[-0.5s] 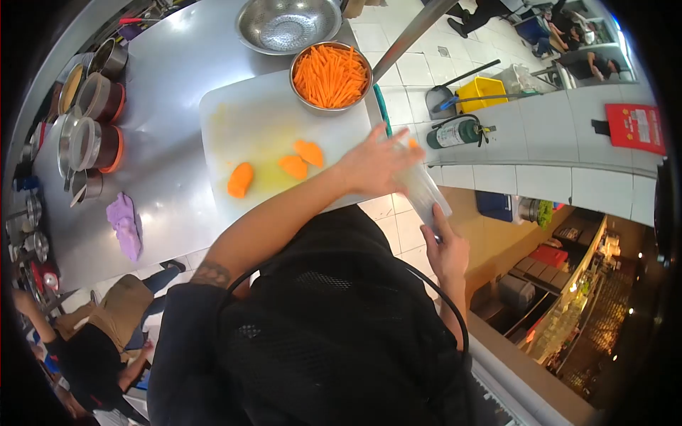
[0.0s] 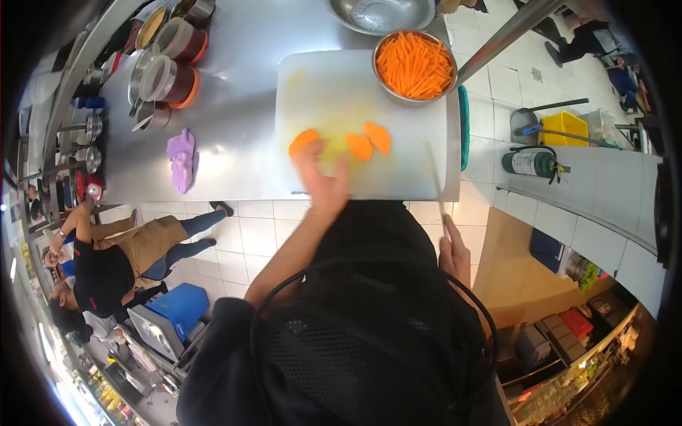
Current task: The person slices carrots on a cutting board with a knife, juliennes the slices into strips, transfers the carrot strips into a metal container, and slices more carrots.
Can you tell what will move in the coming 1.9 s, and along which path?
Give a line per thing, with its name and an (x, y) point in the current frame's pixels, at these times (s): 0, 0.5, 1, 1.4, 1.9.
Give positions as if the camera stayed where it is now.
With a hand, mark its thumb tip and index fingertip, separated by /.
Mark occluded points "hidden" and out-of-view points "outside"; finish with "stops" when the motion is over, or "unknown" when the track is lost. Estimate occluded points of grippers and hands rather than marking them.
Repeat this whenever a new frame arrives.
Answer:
steel cleaver knife: (438, 190) (309, 188) (303, 189) (304, 187) (300, 174)
left hand: (344, 155)/(324, 139) (305, 168)/(291, 154) stops
right hand: (444, 234)/(448, 217) (329, 231)/(335, 203) (321, 232)/(328, 203) (322, 231)/(328, 201) (324, 214)/(329, 187)

